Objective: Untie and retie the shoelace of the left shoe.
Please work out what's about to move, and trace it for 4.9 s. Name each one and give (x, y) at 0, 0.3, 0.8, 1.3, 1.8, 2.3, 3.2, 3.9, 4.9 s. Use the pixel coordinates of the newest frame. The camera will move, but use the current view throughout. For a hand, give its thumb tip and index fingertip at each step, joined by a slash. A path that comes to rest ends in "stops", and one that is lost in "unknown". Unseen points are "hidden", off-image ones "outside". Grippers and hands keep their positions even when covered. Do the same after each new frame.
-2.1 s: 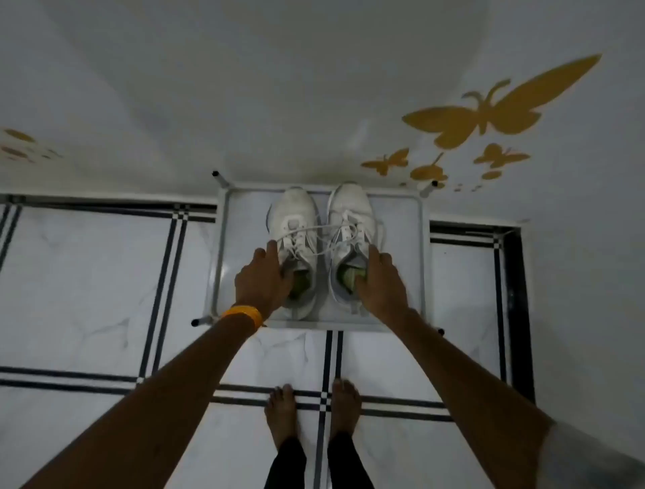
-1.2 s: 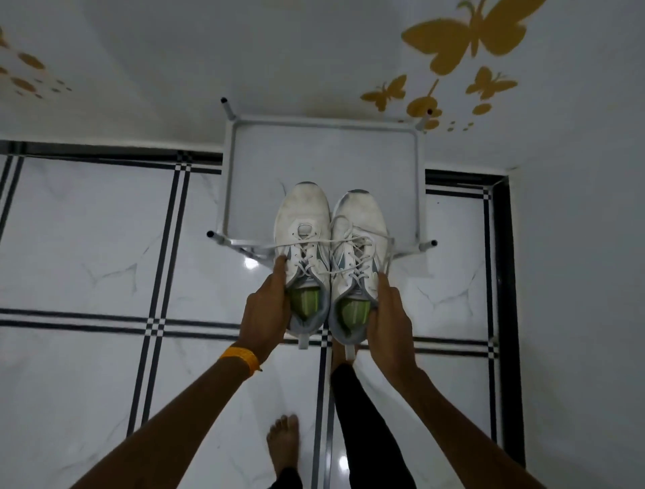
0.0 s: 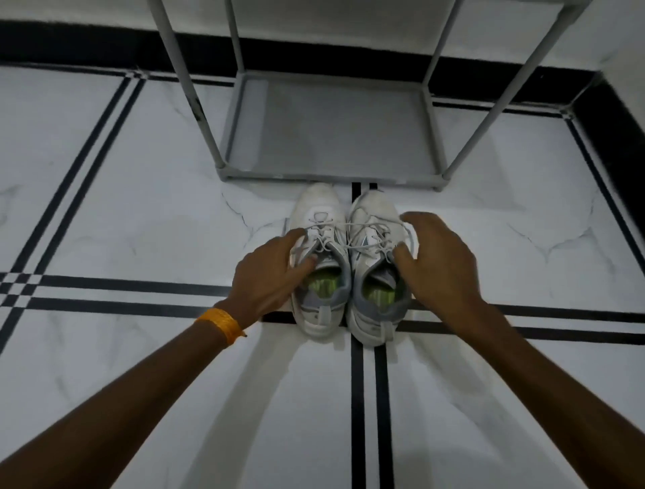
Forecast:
white sneaker with green insole: (321, 260) (321, 263) (313, 272) (315, 272) (302, 290) (304, 294) (302, 295) (302, 287) (301, 285)
white sneaker with green insole: (378, 266) (380, 289) stops
left hand: (314, 251)/(306, 230) (306, 241)/(303, 245) (311, 253)/(299, 257) (311, 251)/(295, 261) (315, 155)/(300, 179) (346, 123)/(311, 141) (332, 123)/(333, 127) (336, 132)/(321, 137) (256, 145)/(256, 135)
right hand: (397, 239)/(402, 215) (343, 252)/(344, 256) (333, 261)/(361, 266) (328, 252)/(354, 266) (374, 152)/(411, 163) (374, 55)/(361, 49) (353, 100)/(357, 111) (351, 128)/(345, 134) (379, 145)/(378, 154)

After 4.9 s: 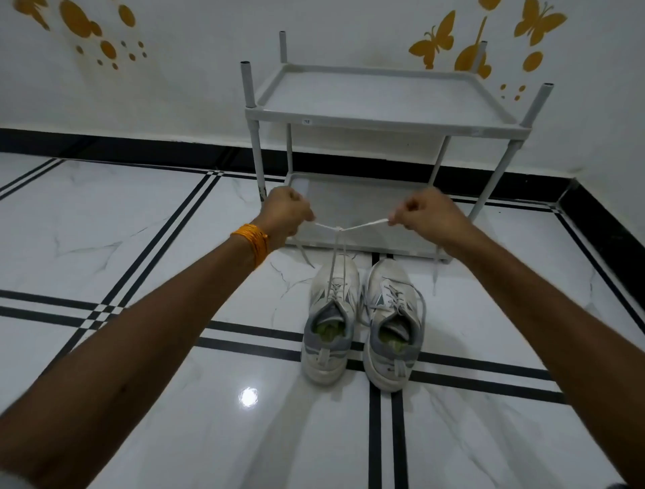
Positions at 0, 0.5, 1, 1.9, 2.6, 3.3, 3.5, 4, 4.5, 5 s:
white sneaker with green insole: (331, 317) (331, 317) (333, 314) (341, 317) stops
left hand: (308, 214)/(307, 208) (287, 288)/(281, 280) (314, 293)/(314, 297) (323, 303)/(320, 308) (340, 275)/(343, 275) (353, 282)/(339, 275) (352, 283)/(328, 271) (345, 287)/(341, 287) (342, 287)/(347, 285) (340, 291)/(344, 296)
right hand: (390, 216)/(390, 223) (413, 283)/(424, 276) (365, 300)/(365, 305) (344, 285)/(339, 279) (347, 285)/(339, 275) (344, 297)/(340, 286) (343, 298)/(340, 284) (348, 293)/(354, 281) (347, 296)/(351, 291) (347, 298)/(345, 281)

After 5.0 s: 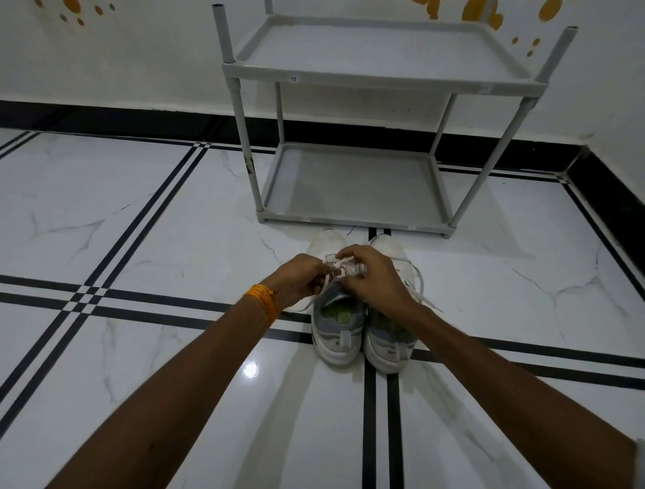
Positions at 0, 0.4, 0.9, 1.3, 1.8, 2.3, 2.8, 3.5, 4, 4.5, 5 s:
white sneaker with green insole: (337, 298) (336, 301) (332, 302) (328, 301) (324, 297) (323, 300) (320, 302) (325, 296) (328, 294) (268, 298) (285, 305)
left hand: (334, 269)/(338, 274) (335, 267)/(334, 274) (303, 263)/(310, 267) (297, 274)/(299, 277) (290, 268)/(296, 285) (297, 263)/(294, 276) (302, 263)/(300, 275) (322, 284)/(318, 281) (324, 298)/(319, 290) (259, 293)/(246, 290) (379, 296)/(382, 288)
right hand: (340, 276)/(338, 258) (334, 262)/(340, 265) (361, 272)/(365, 272) (375, 296)/(371, 289) (376, 297)/(373, 289) (370, 292)/(378, 285) (355, 278)/(359, 287) (343, 273)/(347, 292) (357, 281)/(362, 288) (280, 279)/(278, 287) (402, 300)/(411, 303)

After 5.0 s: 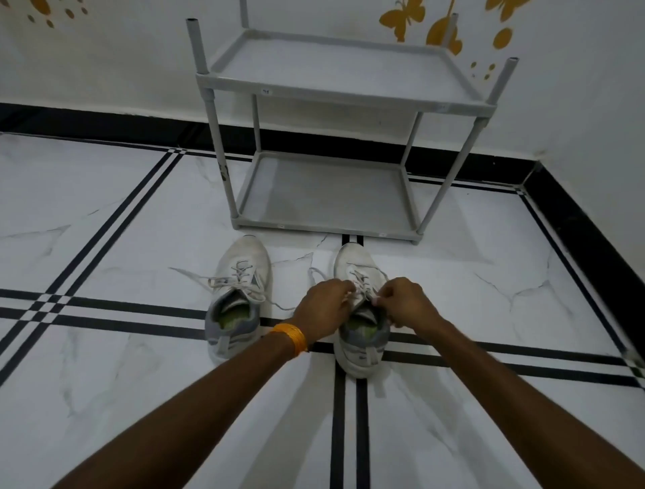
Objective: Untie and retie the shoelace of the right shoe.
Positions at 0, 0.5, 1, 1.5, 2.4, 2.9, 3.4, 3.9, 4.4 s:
left hand: (349, 299)/(352, 292) (351, 300)/(347, 303) (360, 305)/(343, 304) (379, 282)/(363, 275) (382, 210)/(366, 225) (370, 236)/(370, 217) (385, 223)/(373, 216) (368, 205)/(361, 216) (255, 248)/(254, 249)
right hand: (371, 303)/(380, 306) (370, 304)/(395, 305) (363, 301)/(388, 310) (374, 205)/(401, 221) (373, 242)/(370, 234) (373, 155)/(378, 173) (398, 195)/(396, 192) (358, 213)/(371, 218) (445, 290)/(455, 286)

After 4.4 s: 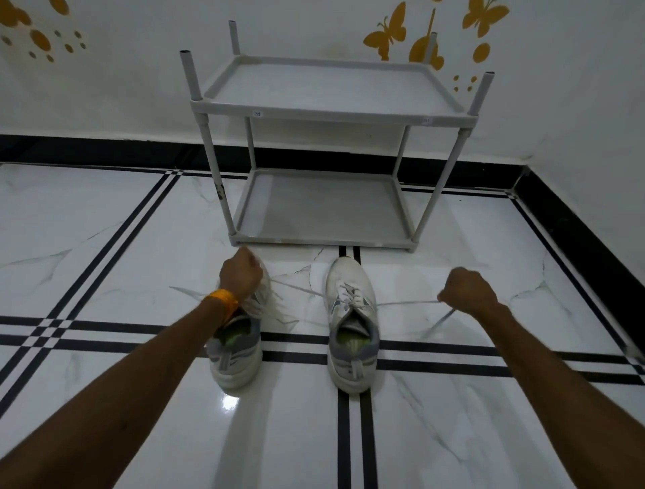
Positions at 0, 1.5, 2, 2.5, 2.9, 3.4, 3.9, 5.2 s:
left hand: (253, 263)/(252, 264) (309, 313)/(315, 308) (319, 274)/(327, 286) (344, 282)/(346, 276) (350, 287)/(339, 281) (351, 291)/(345, 290) (346, 290)/(346, 288) (336, 287)/(343, 292)
right hand: (441, 296)/(451, 291) (353, 295)/(350, 302) (347, 289)/(347, 278) (349, 295)/(341, 284) (349, 300)/(339, 285) (345, 300)/(336, 287) (353, 297)/(351, 292) (350, 287)/(353, 291)

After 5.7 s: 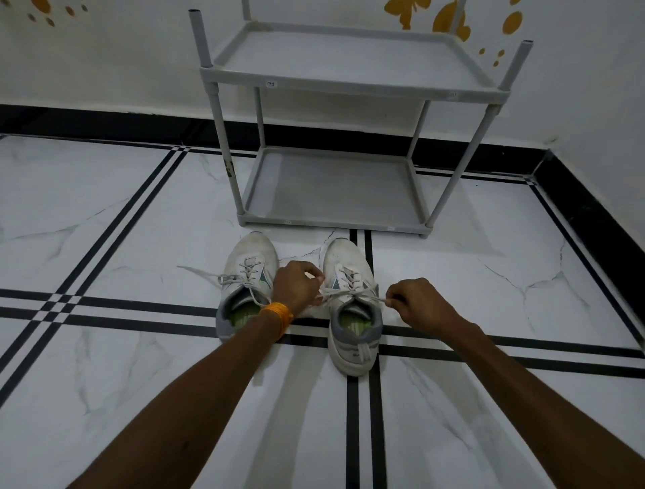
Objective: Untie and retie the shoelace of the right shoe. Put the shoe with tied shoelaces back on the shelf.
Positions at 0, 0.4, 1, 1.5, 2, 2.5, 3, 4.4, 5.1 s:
white sneaker with green insole: (247, 294) (247, 294) (247, 294) (247, 294) (247, 294) (247, 294) (247, 294) (287, 281) (345, 94)
white sneaker with green insole: (353, 305) (353, 306) (354, 305) (354, 307) (354, 306) (358, 307) (354, 309) (336, 291) (434, 124)
left hand: (319, 278)/(322, 280) (327, 291)/(324, 289) (307, 296)/(309, 291) (296, 300)/(297, 293) (324, 292)/(324, 258) (335, 303)/(339, 274) (335, 282)/(328, 302) (272, 287)/(265, 293) (309, 100)/(308, 122)
right hand: (385, 299)/(390, 307) (380, 296)/(381, 300) (406, 306)/(399, 297) (412, 324)/(405, 308) (394, 288)/(391, 278) (376, 285)/(382, 301) (368, 290)/(371, 307) (357, 297)/(356, 294) (494, 136)/(477, 114)

